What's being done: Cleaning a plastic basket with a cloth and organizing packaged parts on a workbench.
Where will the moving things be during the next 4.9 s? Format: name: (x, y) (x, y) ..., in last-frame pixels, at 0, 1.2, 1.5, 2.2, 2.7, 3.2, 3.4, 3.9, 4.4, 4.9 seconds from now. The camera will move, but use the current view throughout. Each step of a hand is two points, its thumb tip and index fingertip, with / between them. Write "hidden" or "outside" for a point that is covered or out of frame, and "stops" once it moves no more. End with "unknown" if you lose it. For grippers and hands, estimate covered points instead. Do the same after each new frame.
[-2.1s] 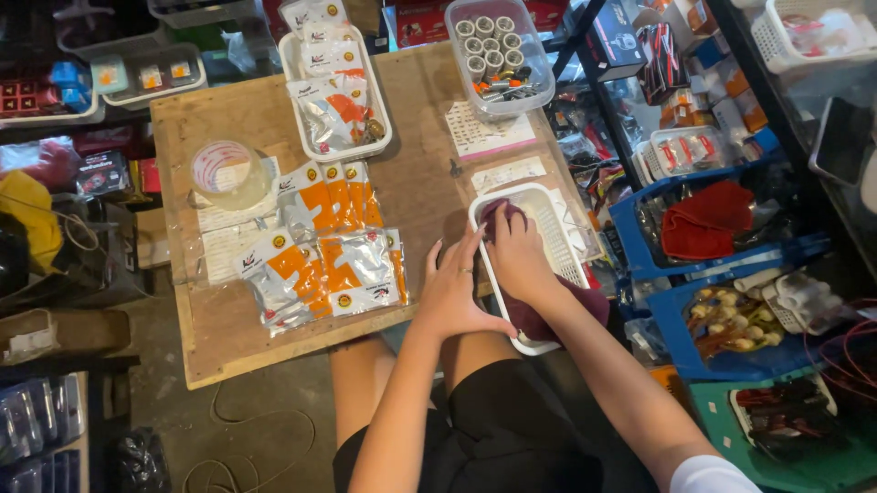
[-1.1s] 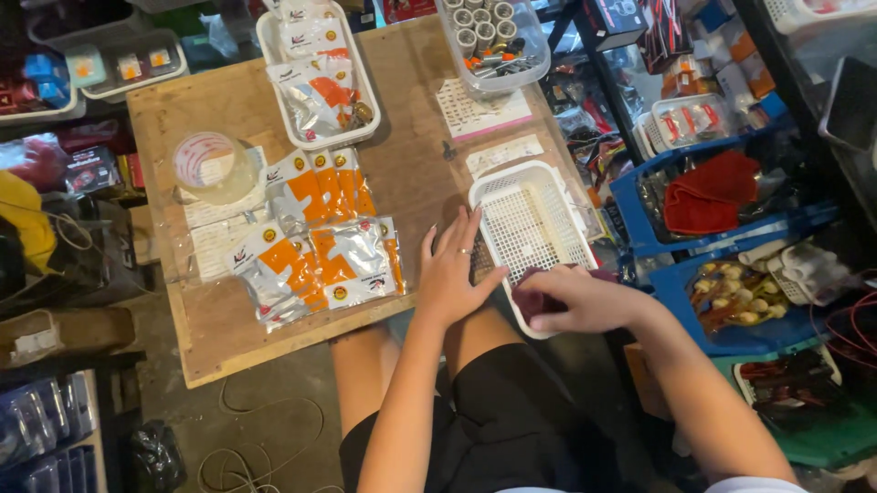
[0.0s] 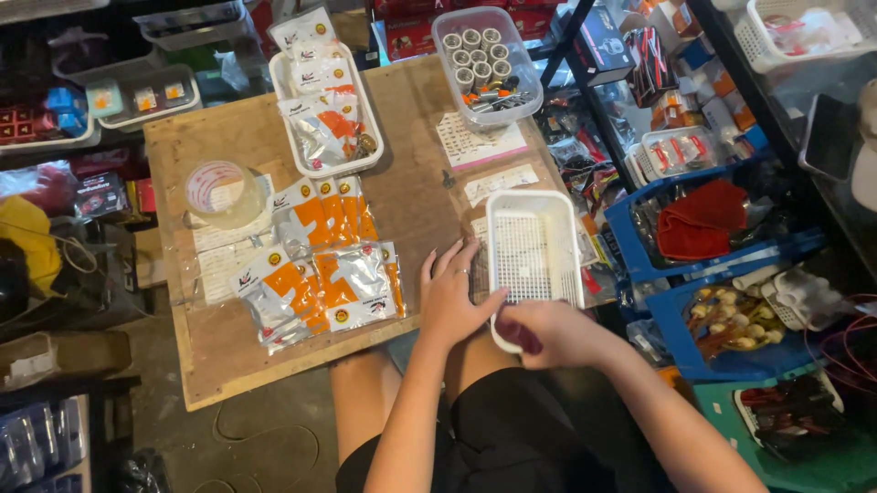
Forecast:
white perforated plastic basket: (533, 267) (528, 260) (528, 261) (522, 261) (516, 256) (500, 238) (485, 235) (465, 216) stops
maroon cloth: (521, 329) (541, 222) (541, 228) (546, 269) (547, 273) (585, 258) (574, 264) (587, 238) (578, 227) (579, 224)
left hand: (505, 293)/(477, 242) (489, 287)/(482, 248) (491, 287)/(482, 250) (484, 290)/(470, 244) (477, 287)/(462, 240) (465, 279)/(448, 244) (450, 264)/(433, 231) (499, 272)/(501, 249) (406, 333)/(397, 302) (371, 315)/(368, 284)
right hand: (528, 364)/(505, 326) (515, 264)/(545, 205) (514, 267)/(545, 218) (487, 291)/(501, 229) (492, 302)/(479, 253) (605, 225)/(593, 208) (594, 178)/(610, 164) (542, 213)/(557, 194) stops

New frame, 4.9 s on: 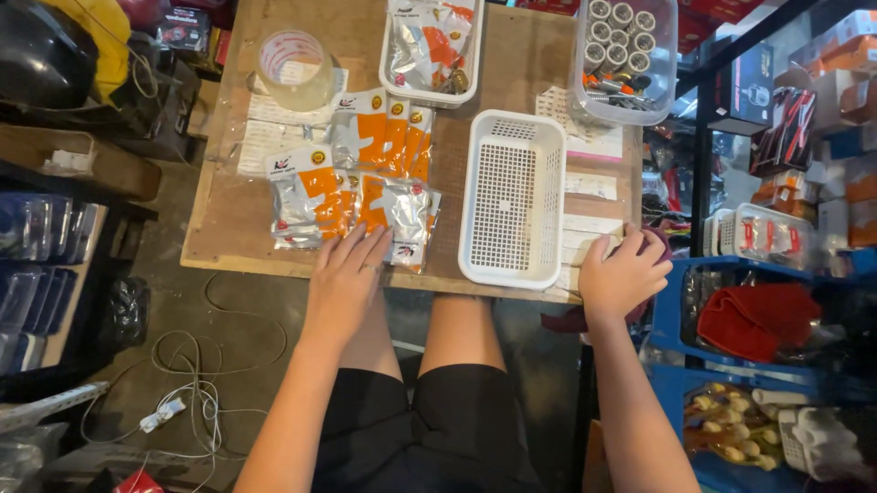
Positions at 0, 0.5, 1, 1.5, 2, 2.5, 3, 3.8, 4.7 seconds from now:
white perforated plastic basket: (513, 200) (513, 200) (513, 200) (513, 200) (513, 200) (513, 200) (513, 200) (513, 200) (547, 241)
maroon cloth: (630, 274) (631, 274) (640, 285) (644, 285) (648, 275) (652, 276) (640, 276) (649, 279) (660, 259)
silver and orange parts packet: (393, 219) (390, 191) (541, 159) (543, 151) (534, 150) (539, 139) stops
left hand: (380, 261)/(392, 229) (363, 200)/(381, 190) (499, 148)/(527, 139) (535, 128)/(537, 127) (526, 131)/(527, 119) (518, 116)/(535, 94) (424, 251)/(435, 224) (422, 231)/(413, 208) (564, 359)/(581, 327)
right hand: (603, 241)/(626, 227) (606, 240)/(629, 228) (602, 251)/(631, 238) (605, 251)/(633, 237) (609, 251)/(635, 240) (615, 250)/(642, 237) (611, 250)/(636, 238) (615, 246)/(639, 233) (623, 248)/(633, 242)

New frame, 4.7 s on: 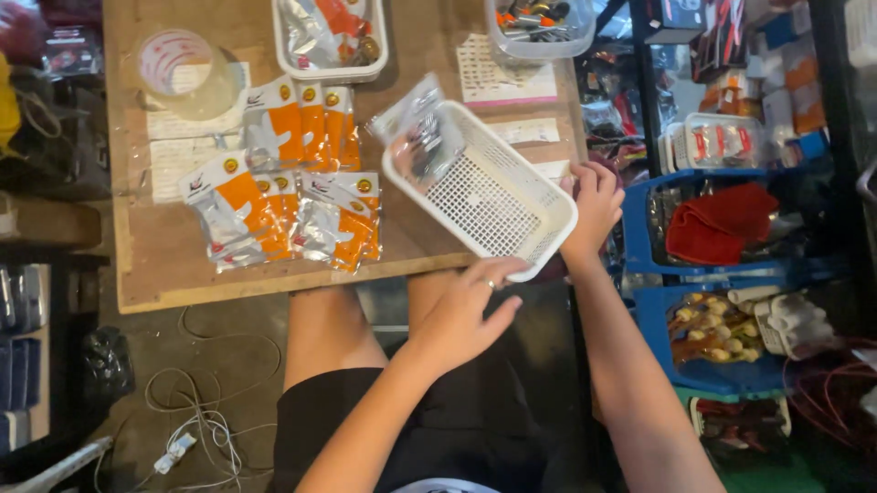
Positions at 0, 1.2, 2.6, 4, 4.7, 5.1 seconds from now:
maroon cloth: (600, 185) (602, 171) (603, 161) (603, 167) stops
silver and orange parts packet: (417, 131) (456, 140) stops
silver and orange parts packet: (338, 218) (338, 218) (336, 220) (436, 185) (461, 170) (459, 183)
left hand: (514, 306)/(525, 270) (435, 120)/(442, 112) (314, 192)/(329, 189) (436, 169)/(432, 129) (454, 142)/(462, 118) (442, 147)/(456, 127)
right hand: (563, 181)/(571, 173) (580, 192)/(578, 180) (576, 181)/(575, 176) (574, 186)/(575, 179) stops

